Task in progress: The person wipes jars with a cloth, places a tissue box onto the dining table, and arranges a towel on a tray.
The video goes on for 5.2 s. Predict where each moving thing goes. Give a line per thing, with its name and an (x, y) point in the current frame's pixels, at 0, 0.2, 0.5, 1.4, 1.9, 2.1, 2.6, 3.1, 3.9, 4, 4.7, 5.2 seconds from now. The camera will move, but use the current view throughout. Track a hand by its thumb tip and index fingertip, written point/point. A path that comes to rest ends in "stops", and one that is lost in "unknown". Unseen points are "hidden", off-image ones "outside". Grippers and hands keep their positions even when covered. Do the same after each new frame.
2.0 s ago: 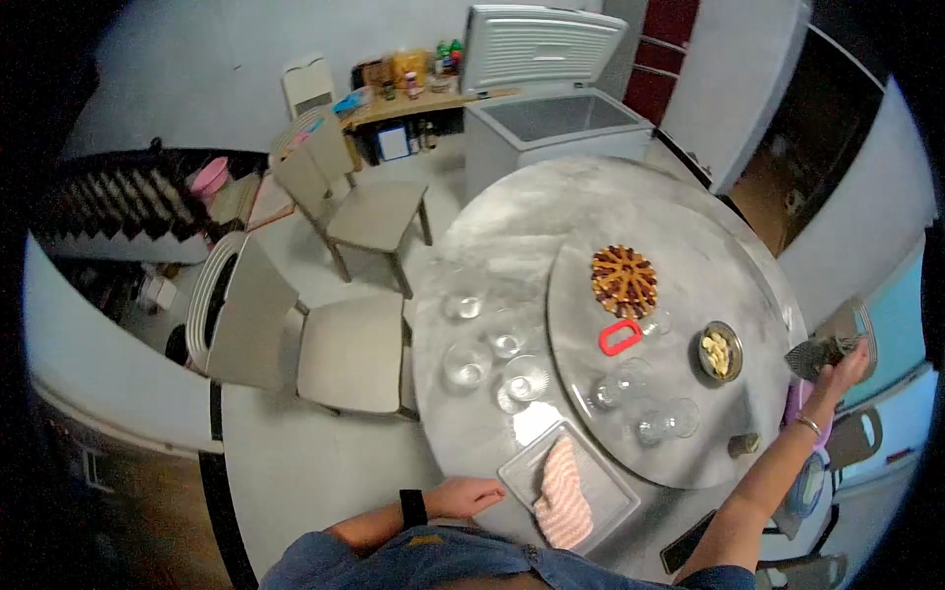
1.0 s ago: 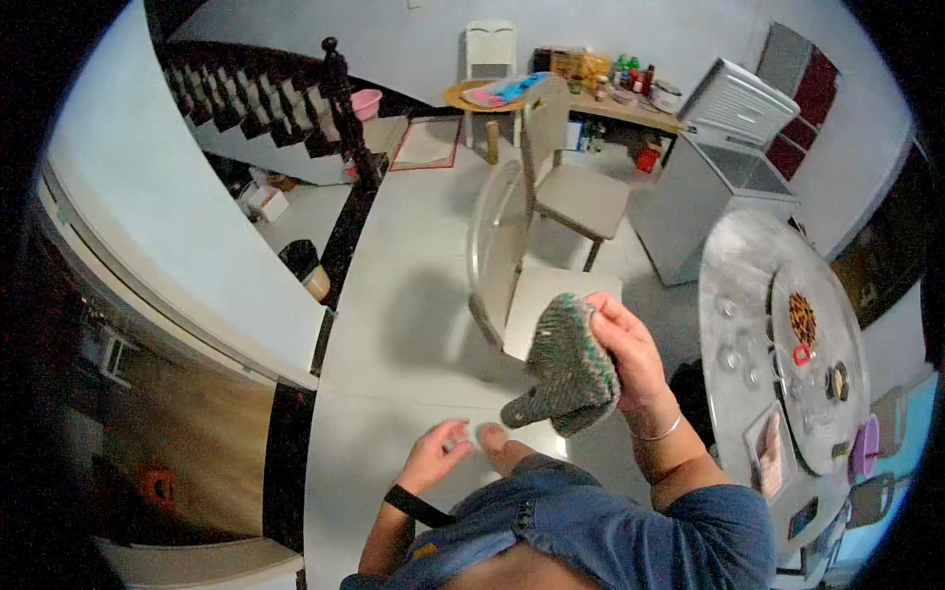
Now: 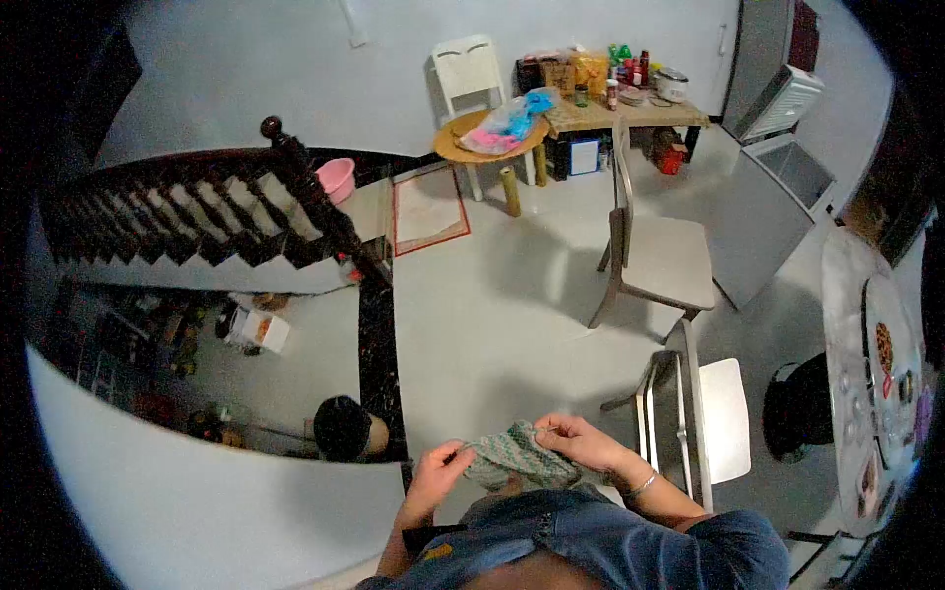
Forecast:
gray-green knitted cloth: (517, 456) (498, 365) (510, 276) (529, 118) (582, 80) (597, 82) (616, 83) (610, 90) (613, 87) (616, 87) (608, 109) (575, 128)
green glass jar with black lid: (582, 94) (582, 94) (582, 94) (582, 94) (582, 94) (582, 94) (582, 94) (582, 94) (583, 94) (584, 95) (620, 93) (597, 80)
tall white-lidded jar of red packets: (611, 94) (611, 94) (611, 94) (611, 94) (611, 94) (611, 94) (611, 94) (607, 94) (609, 90) (611, 90) (604, 110) (584, 134)
left hand: (473, 453)/(474, 455) (464, 357)/(468, 360) (489, 239)/(487, 247) (509, 116)/(513, 118) (560, 93)/(564, 96) (568, 95)/(572, 96) (583, 87)/(584, 83) (604, 92)/(607, 89) (584, 95)/(586, 91) (584, 95)/(586, 91) (610, 90)/(624, 88) (593, 77)/(604, 76)
right hand: (537, 440)/(531, 438) (533, 357)/(526, 355) (523, 285)/(510, 282) (528, 114)/(524, 117) (582, 76)/(579, 80) (599, 78)/(596, 83) (618, 80)/(617, 84) (606, 89)/(612, 91) (606, 86)/(614, 89) (609, 86)/(617, 87) (597, 106)/(611, 111) (568, 121)/(579, 131)

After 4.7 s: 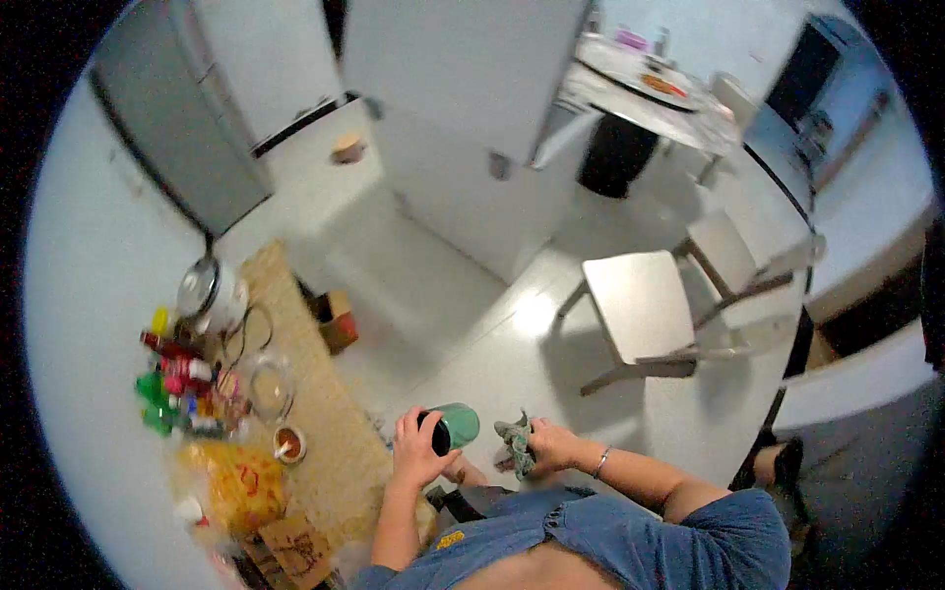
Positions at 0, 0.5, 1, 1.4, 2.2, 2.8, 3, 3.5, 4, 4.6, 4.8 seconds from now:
gray-green knitted cloth: (515, 445) (680, 462) (767, 441) (813, 421) (852, 330) (843, 264) (837, 237) (811, 176) (777, 115) (720, 73) (717, 69)
green glass jar with black lid: (450, 428) (695, 443) (801, 408) (833, 372) (851, 308) (842, 242) (835, 223) (805, 175) (769, 137) (743, 118) (742, 116)
tall white-lidded jar of red packets: (503, 456) (659, 451) (757, 431) (806, 414) (849, 325) (843, 259) (839, 235) (817, 171) (788, 112) (741, 73) (739, 72)
left hand: (455, 454)/(439, 417) (699, 460)/(729, 424) (811, 412)/(829, 393) (841, 374)/(854, 362) (858, 308)/(864, 297) (849, 245)/(851, 233) (843, 228)/(843, 215) (814, 178)/(811, 165) (779, 140)/(774, 126) (754, 116)/(746, 104) (751, 114)/(744, 101)
right hand: (531, 471)/(517, 438) (674, 481)/(675, 455) (763, 448)/(766, 428) (810, 429)/(810, 416) (851, 336)/(849, 325) (844, 267)/(840, 259) (838, 243)/(834, 234) (814, 181)/(808, 173) (780, 121)/(774, 111) (724, 75)/(717, 70) (720, 71)/(713, 67)

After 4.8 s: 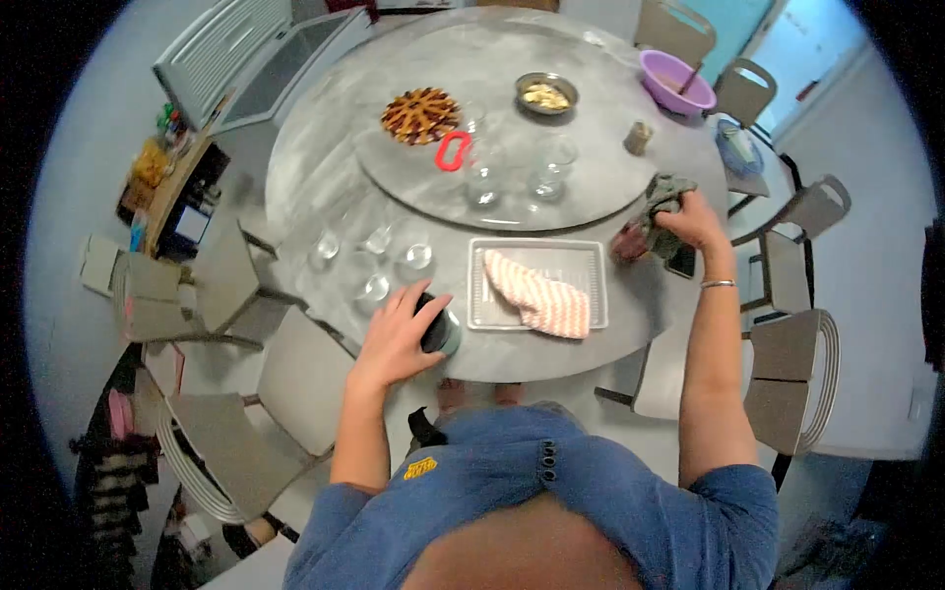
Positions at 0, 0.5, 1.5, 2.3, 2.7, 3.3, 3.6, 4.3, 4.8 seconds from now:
gray-green knitted cloth: (664, 211) (663, 195) (648, 254) (488, 264) (456, 250) (369, 297) (433, 332) (487, 318) (462, 370)
green glass jar with black lid: (437, 327) (418, 320) (447, 316) (431, 343) (427, 321) (415, 343) (433, 352) (442, 296) (432, 300)
left hand: (435, 354)/(444, 299) (442, 361)/(385, 297) (456, 348)/(412, 288) (438, 376)/(397, 296) (434, 369)/(387, 280) (426, 401)/(438, 321) (430, 395)/(438, 305) (446, 364)/(437, 277) (415, 348)/(438, 285)
right hand: (658, 218)/(670, 201) (665, 199)/(670, 184) (622, 258)/(623, 230) (485, 255)/(493, 244) (449, 290)/(474, 241) (372, 355)/(351, 311) (396, 292)/(412, 276) (473, 323)/(516, 276) (465, 297)/(494, 255)

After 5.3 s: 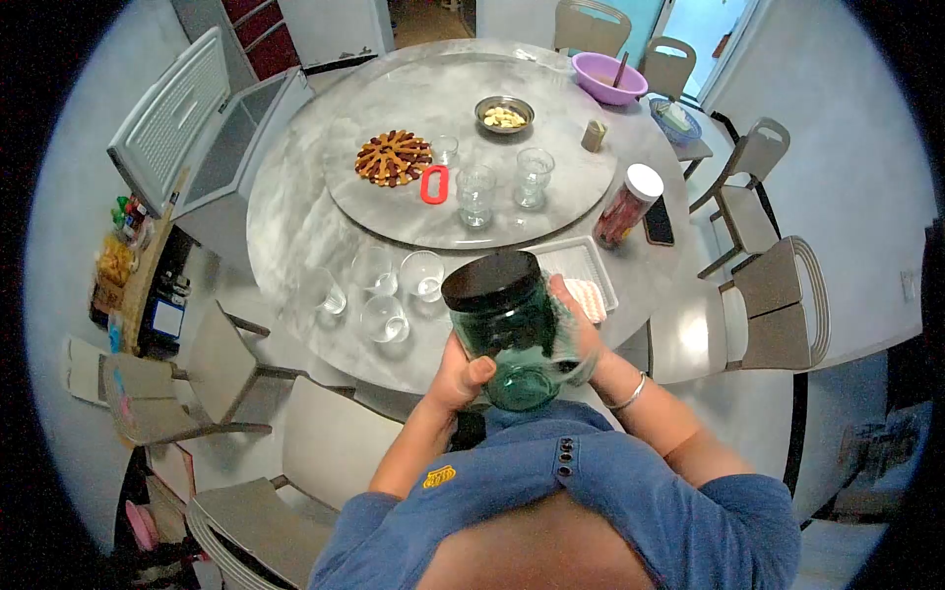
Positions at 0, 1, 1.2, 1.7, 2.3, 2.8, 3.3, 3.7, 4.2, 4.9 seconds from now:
gray-green knitted cloth: (569, 342) (536, 373) (531, 355) (536, 350) (559, 297) (496, 347) (517, 332) (564, 346) (597, 389) (575, 378)
green glass jar with black lid: (505, 327) (504, 320) (491, 316) (481, 314) (520, 336) (522, 388) (523, 393) (527, 372) (537, 372) (513, 343)
left hand: (490, 363)/(494, 295) (526, 360)/(468, 288) (518, 360)/(463, 284) (516, 370)/(423, 300) (537, 396)/(470, 299) (510, 406)/(518, 337) (529, 436)/(537, 359) (535, 434)/(513, 332) (544, 433)/(498, 325) (535, 400)/(472, 309)
right hand: (545, 281)/(514, 273) (553, 308)/(536, 278) (542, 309)/(535, 273) (531, 306)/(499, 310) (575, 261)/(525, 260) (526, 404)/(518, 380) (533, 415)/(507, 395) (569, 331)/(533, 315) (575, 310)/(523, 313) (567, 311)/(531, 300)

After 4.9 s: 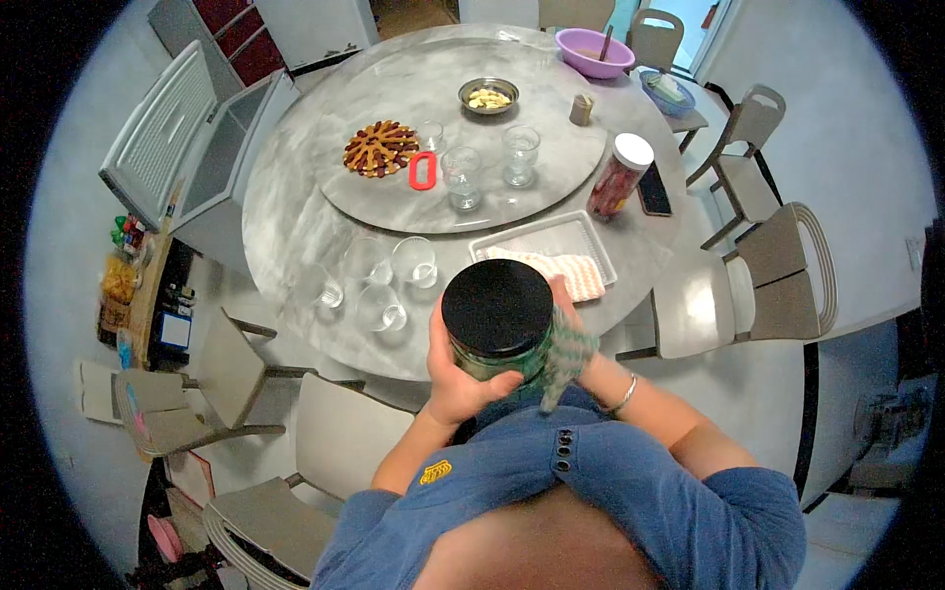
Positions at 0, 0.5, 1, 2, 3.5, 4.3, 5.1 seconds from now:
gray-green knitted cloth: (567, 354) (578, 385) (499, 300) (509, 315) (427, 217) (401, 190) (464, 211)
green glass jar with black lid: (498, 320) (538, 336) (518, 353) (500, 330) (373, 184) (368, 169) (373, 174)
left hand: (522, 378)/(455, 289) (547, 403)/(491, 289) (539, 392)/(504, 304) (529, 388)/(469, 298) (393, 222)/(334, 166) (377, 192)/(348, 154) (366, 190)/(333, 162)
right hand: (553, 284)/(518, 276) (544, 314)/(526, 318) (539, 352)/(510, 325) (525, 394)/(498, 354) (401, 150)/(399, 168) (387, 144)/(381, 161) (456, 158)/(445, 177)

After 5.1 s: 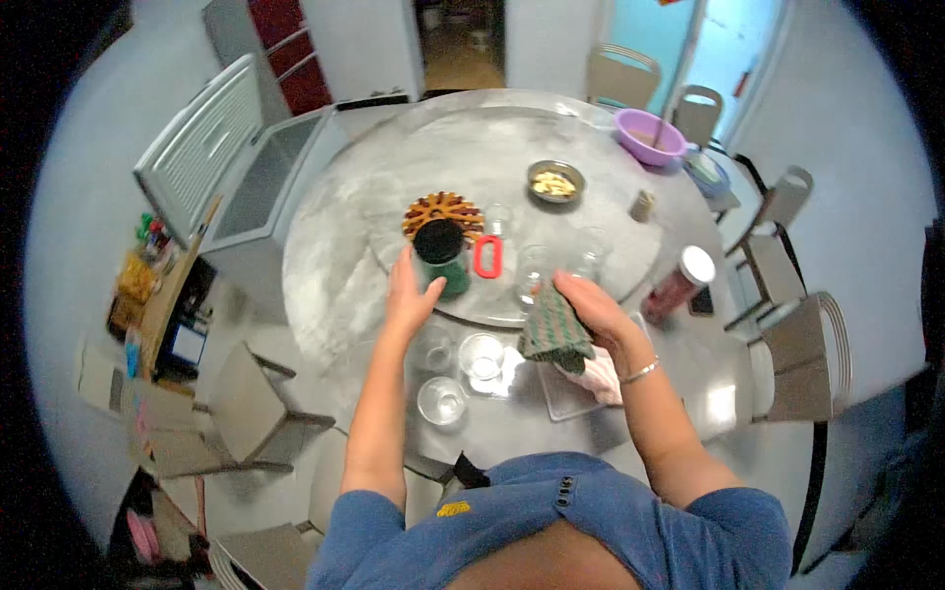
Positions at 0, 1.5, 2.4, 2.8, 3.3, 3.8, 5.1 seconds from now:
gray-green knitted cloth: (554, 330) (744, 282) (706, 328) (678, 399) (690, 382) (733, 294) (672, 358)
tall white-lidded jar of red packets: (676, 285) (720, 298) (685, 367) (661, 347) (692, 337) (685, 371) (643, 312)
left hand: (444, 284)/(409, 246) (734, 316)/(721, 277) (679, 311)/(688, 317) (633, 293)/(672, 299) (719, 357)/(682, 311) (682, 340)/(701, 346) (657, 331)/(640, 299)
right hand: (553, 276)/(535, 290) (736, 254)/(730, 259) (706, 316)/(715, 282) (680, 374)/(655, 362) (710, 358)/(697, 331) (742, 271)/(712, 261) (672, 374)/(686, 327)

